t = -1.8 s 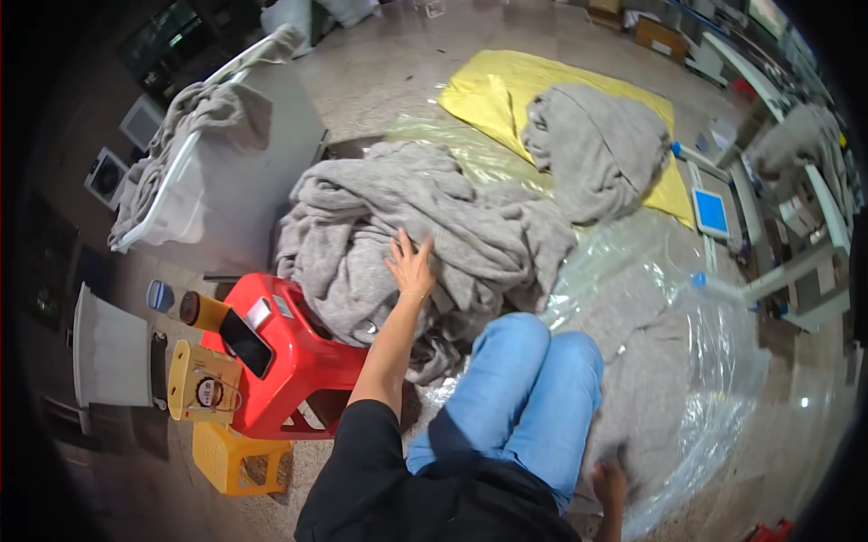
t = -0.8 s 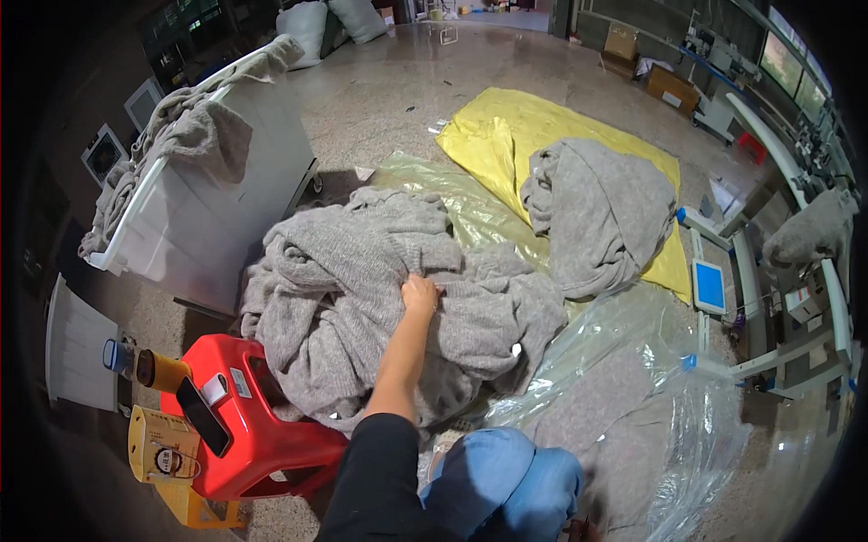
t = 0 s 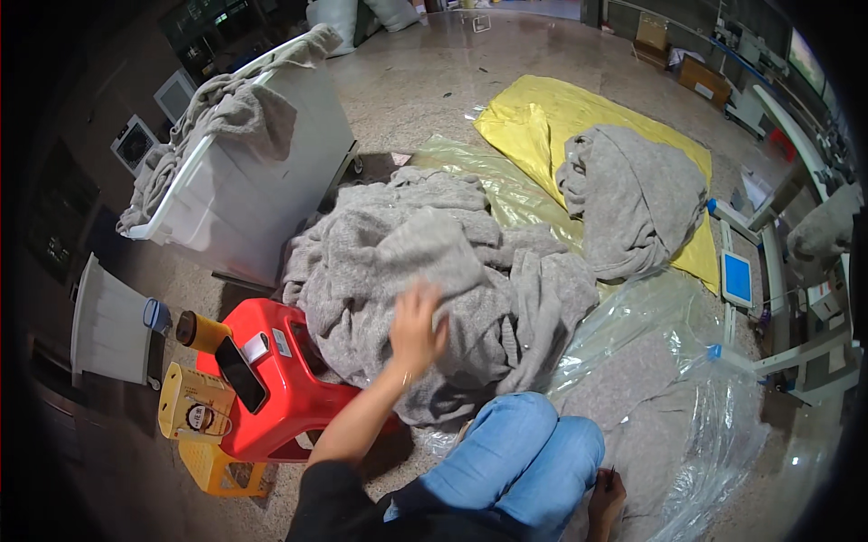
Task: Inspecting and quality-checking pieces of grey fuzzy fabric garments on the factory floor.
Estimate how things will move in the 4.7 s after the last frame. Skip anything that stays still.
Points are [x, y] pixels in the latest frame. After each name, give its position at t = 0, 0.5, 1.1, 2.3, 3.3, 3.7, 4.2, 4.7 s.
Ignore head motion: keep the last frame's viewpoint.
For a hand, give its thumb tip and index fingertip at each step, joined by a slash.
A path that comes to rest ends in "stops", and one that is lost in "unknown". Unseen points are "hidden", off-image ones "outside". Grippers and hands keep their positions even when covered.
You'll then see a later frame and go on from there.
grey fuzzy buttoned cardigan: [431, 291] [437, 321] [466, 344] [491, 367] [547, 459] [548, 476] [531, 479] [518, 465]
small metal thread snips: [610, 478] [613, 481] [622, 483] [613, 455] [664, 484] [565, 499] outside hidden
left hand: [443, 323]/[433, 297] [447, 350]/[445, 346] [454, 344]/[452, 338] [509, 320]/[512, 316] [435, 256]/[458, 211] [525, 454]/[547, 438] [447, 444]/[461, 430] [442, 434]/[449, 433]
right hand: [604, 473]/[602, 472] [607, 476]/[605, 474] [613, 475]/[612, 473] [601, 439]/[602, 434] [656, 477]/[668, 468] [563, 501]/[570, 493] outside/[590, 536] [541, 535]/[549, 528]

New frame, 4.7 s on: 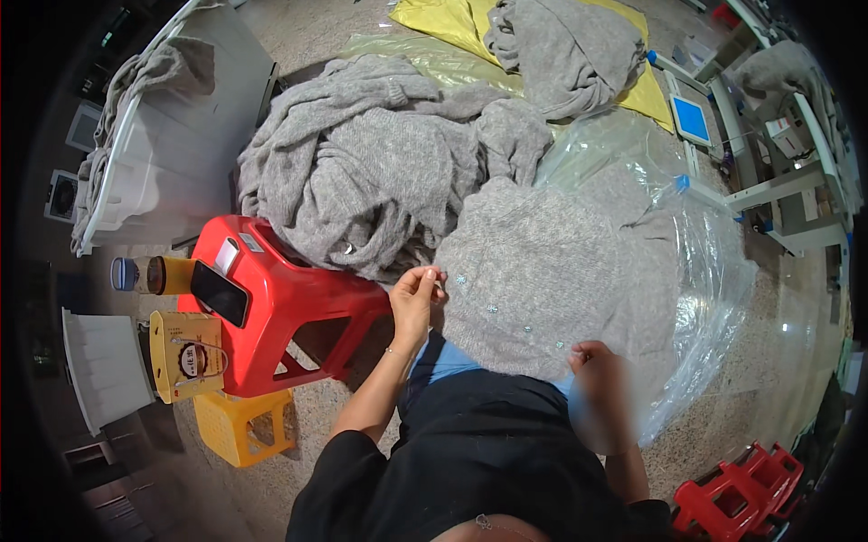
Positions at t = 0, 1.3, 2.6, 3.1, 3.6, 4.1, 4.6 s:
grey fuzzy buttoned cardigan: [522, 278] [538, 281] [544, 276] [545, 274] [541, 276] stops
small metal thread snips: hidden [596, 342] [513, 339] [514, 339] [569, 340] [618, 339] [590, 343]
left hand: [434, 272]/[441, 271] [434, 274]/[432, 268] [501, 339]/[503, 336] [503, 342]/[505, 338] [502, 360]/[499, 364] [444, 296]/[444, 294] [478, 315]/[475, 301]
right hand: [571, 362]/[577, 352] [588, 335]/[588, 328] [523, 345]/[514, 369] [522, 342]/[518, 358] [526, 349]/[524, 368] [606, 331]/[604, 333] [577, 338]/[575, 338]

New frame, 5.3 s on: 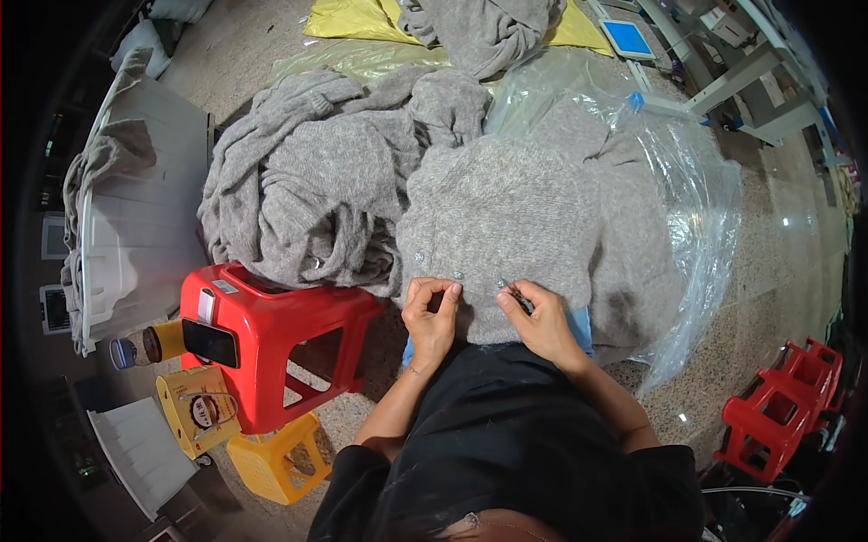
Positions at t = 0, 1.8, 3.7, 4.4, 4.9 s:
grey fuzzy buttoned cardigan: [499, 233] [502, 237] [759, 143] [602, 185] [602, 185]
grey fuzzy buttoned cardigan: hidden hidden hidden [328, 167] [301, 151]
small metal thread snips: [519, 298] [594, 257] hidden hidden hidden
left hand: [457, 287]/[450, 288] [382, 294]/[378, 294] outside [419, 130]/[418, 119] [292, 137]/[288, 123]
right hand: [503, 295]/[506, 295] [578, 253]/[574, 257] unknown

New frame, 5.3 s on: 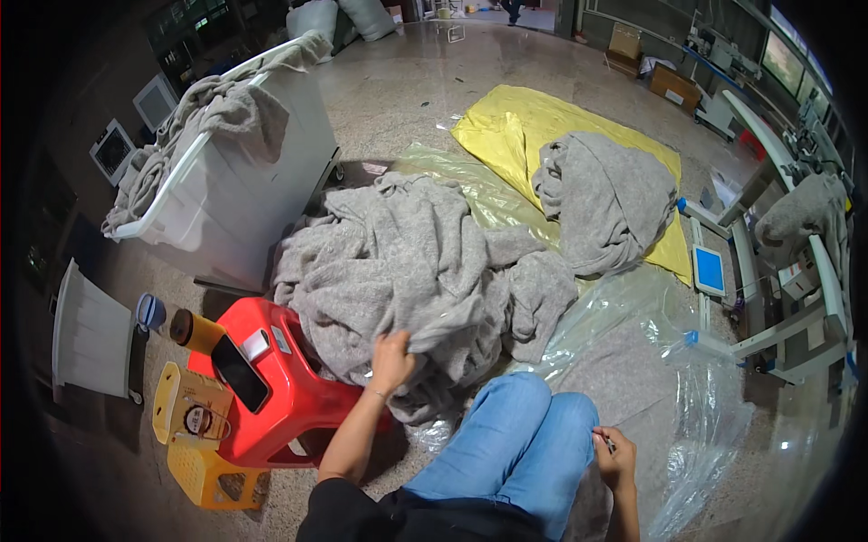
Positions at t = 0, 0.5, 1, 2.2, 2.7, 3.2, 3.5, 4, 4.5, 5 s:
grey fuzzy buttoned cardigan: [400, 298] [414, 295] [509, 344] [713, 410] [595, 419] [540, 443] [544, 439] [541, 435] stops
small metal thread snips: [608, 442] [612, 464] [601, 364] hidden hidden [588, 507] [543, 498] stops
left hand: [407, 355]/[408, 344] [450, 321]/[430, 313] [553, 421]/[578, 415] [763, 354]/[767, 321] [461, 387]/[483, 391] [429, 412]/[445, 424] [451, 424]/[451, 410] [449, 431]/[447, 410] [445, 430]/[444, 425] [435, 438]/[438, 439]
right hand: [599, 437]/[600, 432] [606, 458]/[605, 453] [578, 364]/[605, 317] unknown

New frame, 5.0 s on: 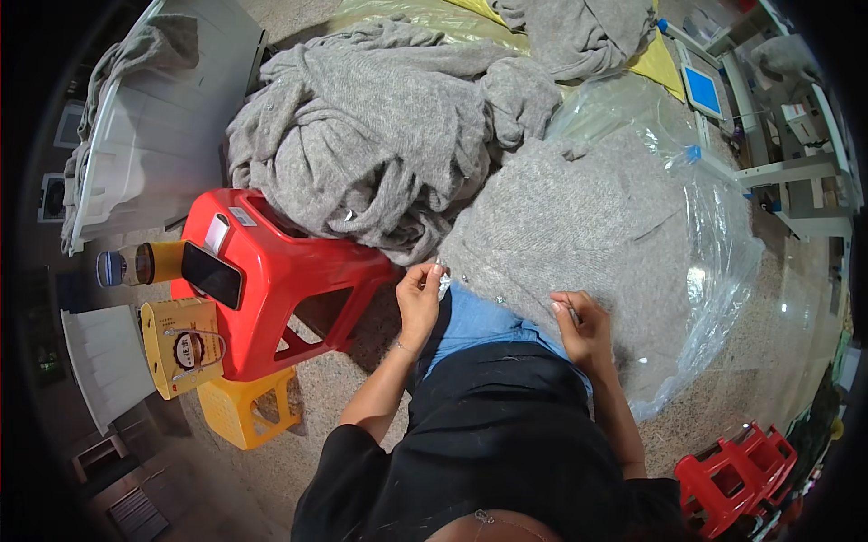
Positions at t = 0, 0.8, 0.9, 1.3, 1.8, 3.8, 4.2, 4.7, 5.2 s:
grey fuzzy buttoned cardigan: [549, 237] [560, 245] [559, 245] [560, 245] [553, 249] [552, 270] [554, 266] stops
small metal thread snips: [572, 313] [463, 296] [462, 295] [466, 296] [539, 293] [492, 329] [507, 325] [525, 321] [541, 317]
left hand: [437, 267]/[441, 269] [451, 294]/[453, 292] [452, 297]/[453, 297] [451, 296]/[452, 297] [477, 309]/[476, 297] [483, 335]/[481, 334] [424, 290]/[427, 293] [507, 343]/[504, 326] [510, 330]/[508, 325]
right hand: [562, 307]/[560, 298] [471, 294]/[472, 318] [469, 294]/[470, 318] [470, 292]/[474, 316] [549, 281]/[530, 303] [499, 330]/[498, 351] [539, 324]/[550, 309] [530, 327]/[538, 313] [529, 322]/[529, 322]

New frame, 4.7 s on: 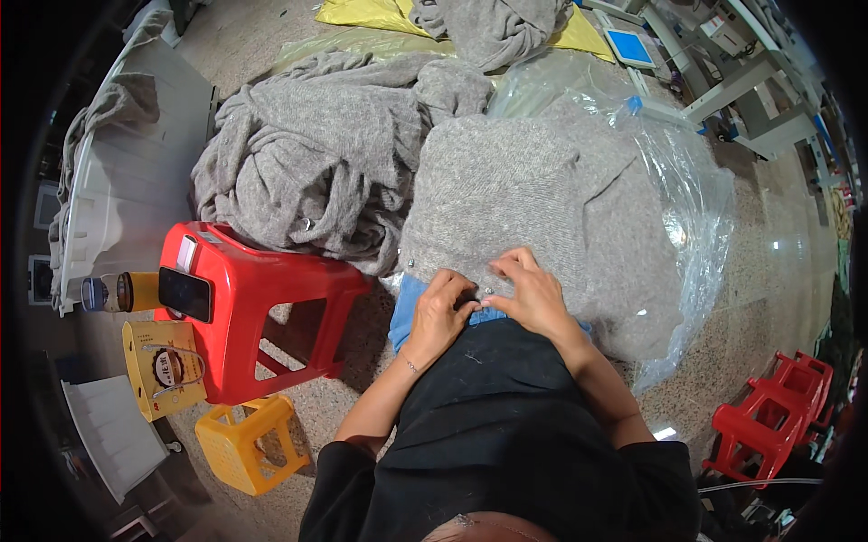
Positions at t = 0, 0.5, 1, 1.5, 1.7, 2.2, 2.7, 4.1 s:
grey fuzzy buttoned cardigan: [505, 214] [503, 211] [503, 209] [501, 212] [498, 214] [506, 199] [629, 151] [650, 369]
small metal thread snips: [492, 279] [509, 273] [518, 276] [493, 286] hidden hidden hidden hidden
left hand: [479, 307]/[471, 289] [479, 291]/[475, 286] [477, 290]/[479, 287] [480, 293]/[482, 291] [460, 297]/[462, 305] [402, 242]/[395, 207] [458, 120]/[450, 102] [645, 235]/[663, 240]
right hand: [498, 283]/[504, 268] [498, 281]/[499, 282] [522, 267]/[515, 279] [499, 285]/[502, 311] [502, 293]/[512, 304] [453, 254]/[447, 242] [789, 130]/[793, 131] unknown

